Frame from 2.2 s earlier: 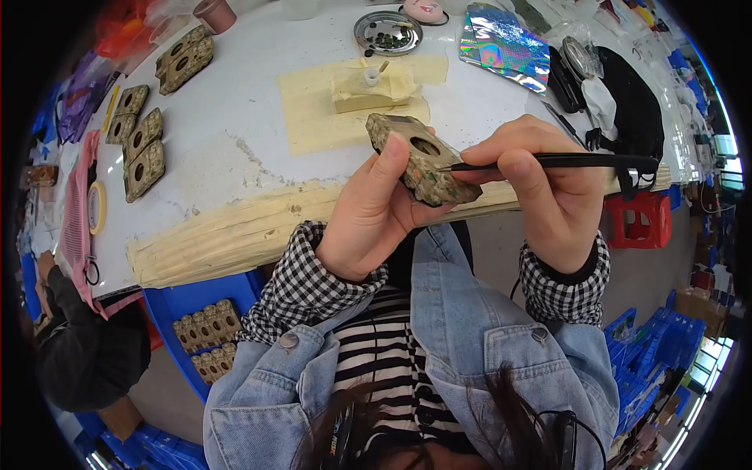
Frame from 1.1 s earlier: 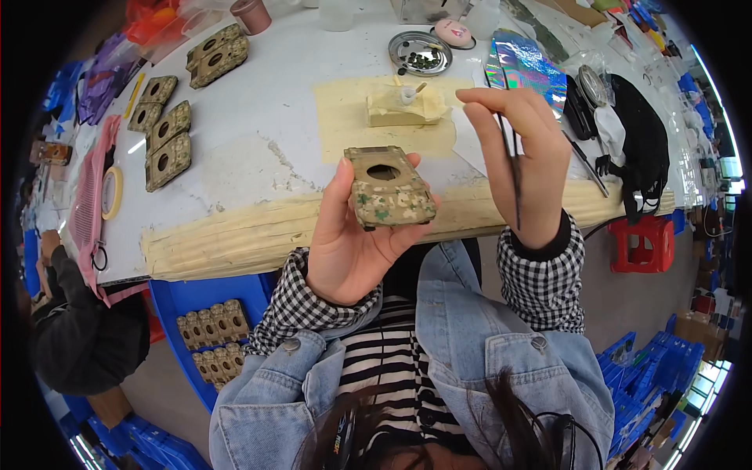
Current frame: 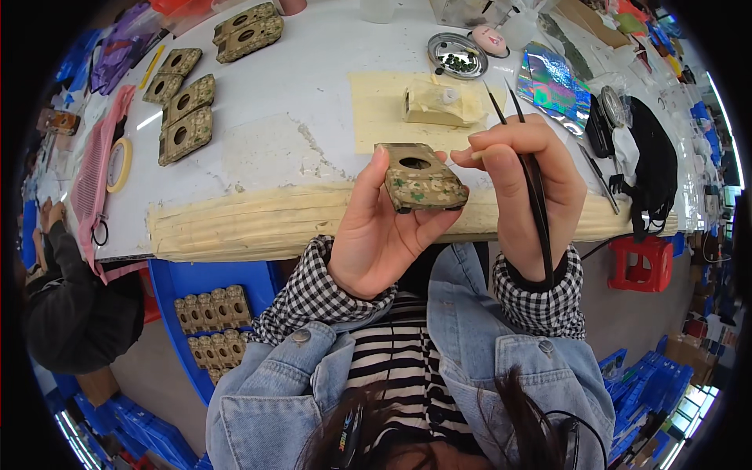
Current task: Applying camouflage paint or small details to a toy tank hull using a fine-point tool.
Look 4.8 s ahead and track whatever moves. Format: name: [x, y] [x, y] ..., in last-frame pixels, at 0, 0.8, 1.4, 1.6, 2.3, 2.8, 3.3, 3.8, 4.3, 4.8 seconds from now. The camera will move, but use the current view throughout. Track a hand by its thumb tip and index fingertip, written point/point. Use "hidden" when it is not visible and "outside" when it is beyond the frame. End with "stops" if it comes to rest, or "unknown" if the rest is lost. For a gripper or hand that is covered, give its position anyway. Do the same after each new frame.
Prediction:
camouflage toy tank hull: [422, 177] [421, 178] [416, 178] [413, 181] [490, 212] [498, 207] [498, 205] [498, 206] [502, 209] [495, 211]
black tweezers: [531, 182] [520, 183] [520, 128] [526, 126] [576, 231] [595, 216] [591, 212] [590, 211] [598, 206] [595, 168]
small glue applicator stick: [463, 152] [454, 158] [468, 86] stops
left hand: [372, 150]/[440, 154] [369, 151]/[434, 148] [362, 151]/[434, 151] [358, 153]/[434, 154] [468, 174]/[501, 167] [473, 160]/[509, 163] [472, 161]/[508, 164] [472, 160]/[508, 164] [480, 164]/[517, 167] [472, 171]/[514, 162]
right hand: [482, 154]/[480, 143] [470, 152]/[469, 149] [488, 81]/[496, 77] [499, 91]/[502, 72] [551, 220]/[553, 202] [574, 204]/[569, 200] [571, 194]/[561, 196] [572, 193]/[560, 195] [584, 191]/[570, 192] [574, 165]/[559, 170]

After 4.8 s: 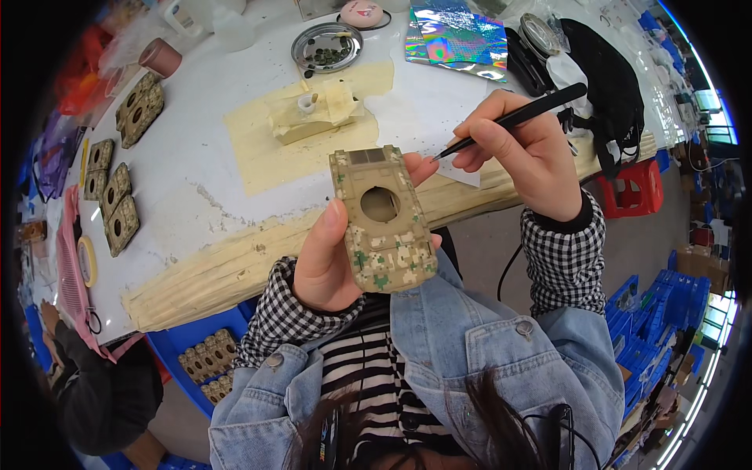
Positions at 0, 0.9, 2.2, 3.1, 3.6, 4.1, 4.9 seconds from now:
camouflage toy tank hull: [382, 219] [370, 227] hidden [361, 225] [358, 220] [370, 202] [372, 196]
black tweezers: [512, 119] [506, 148] hidden [476, 233] [470, 264] [504, 239] [481, 191]
left hand: [326, 192]/[402, 147] [322, 230]/[388, 141] unknown
right hand: [480, 125]/[466, 135] [509, 132]/[472, 138] unknown

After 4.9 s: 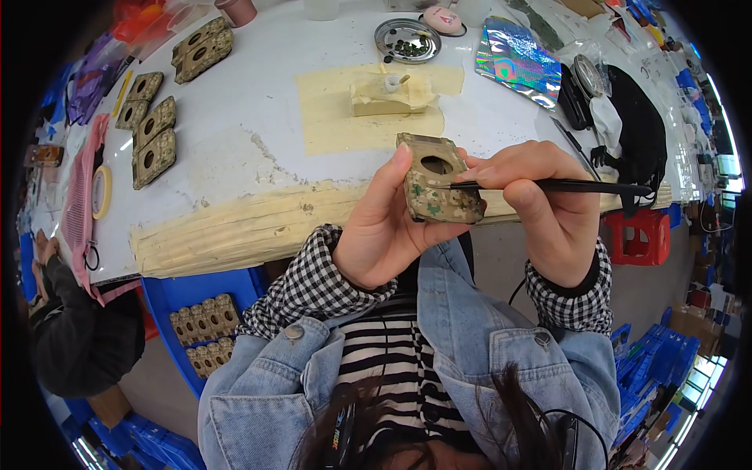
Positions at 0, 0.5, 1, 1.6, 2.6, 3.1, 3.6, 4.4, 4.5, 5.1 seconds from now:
camouflage toy tank hull: [438, 179] [438, 178] [437, 178] [436, 179] [438, 179] hidden hidden [437, 180] [436, 183] [393, 183]
black tweezers: [550, 186] [547, 187] [546, 187] [545, 188] [534, 246] [533, 246] [531, 246] [539, 235] [553, 216] [456, 107]

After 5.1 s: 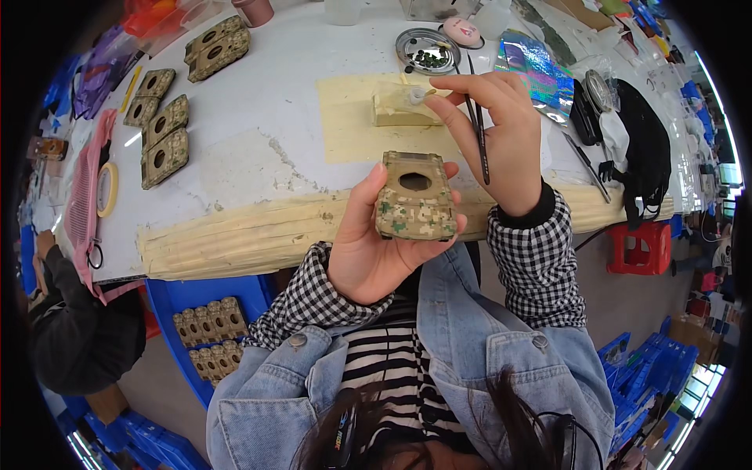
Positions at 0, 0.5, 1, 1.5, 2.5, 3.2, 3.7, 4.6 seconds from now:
camouflage toy tank hull: [415, 195] [416, 189] [419, 187] [418, 191] [416, 198] [471, 214] stops
black tweezers: [477, 122] [544, 149] [522, 183] [519, 182] [584, 144] [576, 183] [572, 175] [571, 176]
small glue applicator stick: [429, 93] [472, 111] [454, 166] [452, 166] [421, 83] stops
right hand: [448, 102]/[446, 84] [489, 115]/[494, 102] [475, 163]/[471, 153] [472, 164]/[467, 156] [602, 131]/[557, 79] [562, 176]/[542, 177] [558, 168]/[536, 177] [555, 169]/[534, 178]

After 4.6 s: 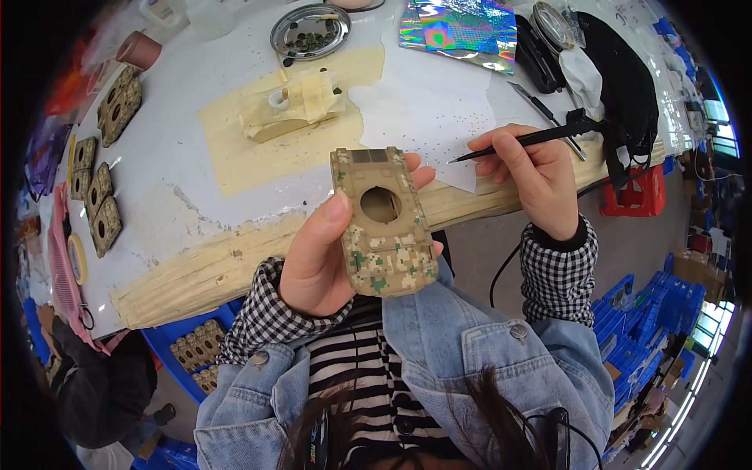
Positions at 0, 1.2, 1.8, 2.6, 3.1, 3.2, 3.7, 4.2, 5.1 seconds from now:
camouflage toy tank hull: [382, 221] [382, 220] [382, 221] [380, 225] [378, 226] [378, 227] [377, 230] [381, 261] [369, 271]
black tweezers: [524, 140] [526, 139] [523, 138] [513, 130] [518, 141] [521, 143] [526, 151] [532, 138] [513, 131]
left hand: [331, 178]/[396, 151] [333, 180]/[400, 151] [333, 177]/[400, 153] [334, 188]/[405, 153] [329, 188]/[407, 155] [328, 189]/[407, 155] [323, 197]/[409, 160] [346, 270]/[410, 174] [329, 271]/[411, 202]
right hand: [498, 136]/[476, 149] [500, 134]/[478, 148] [498, 135]/[475, 147] [481, 131]/[459, 140] [479, 149]/[462, 144] [482, 152]/[463, 145] [482, 160]/[465, 150] [539, 120]/[484, 147] [509, 114]/[464, 163]

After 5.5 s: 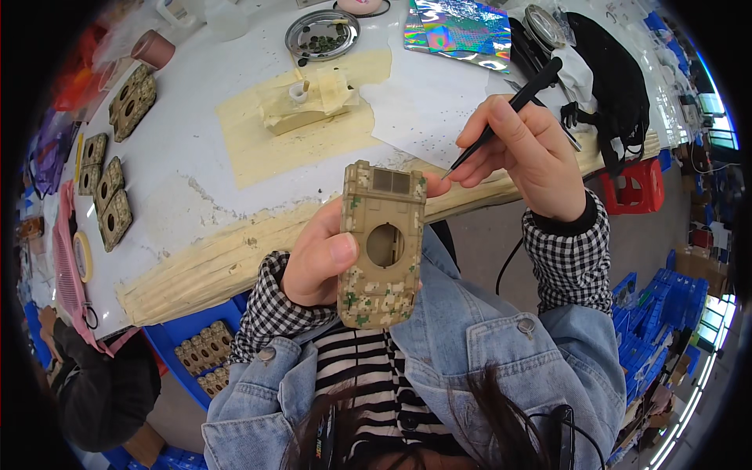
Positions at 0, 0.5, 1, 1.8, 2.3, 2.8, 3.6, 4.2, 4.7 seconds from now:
camouflage toy tank hull: [382, 244] [381, 243] [373, 201] [368, 192] [367, 192] [365, 192] stops
black tweezers: [508, 112] [523, 119] [543, 130] [503, 172] [495, 178] [490, 176] [485, 170] [482, 166] [475, 164]
left hand: [347, 238]/[419, 186] [345, 237]/[419, 185] [301, 163]/[390, 139] [305, 169]/[386, 158] unknown

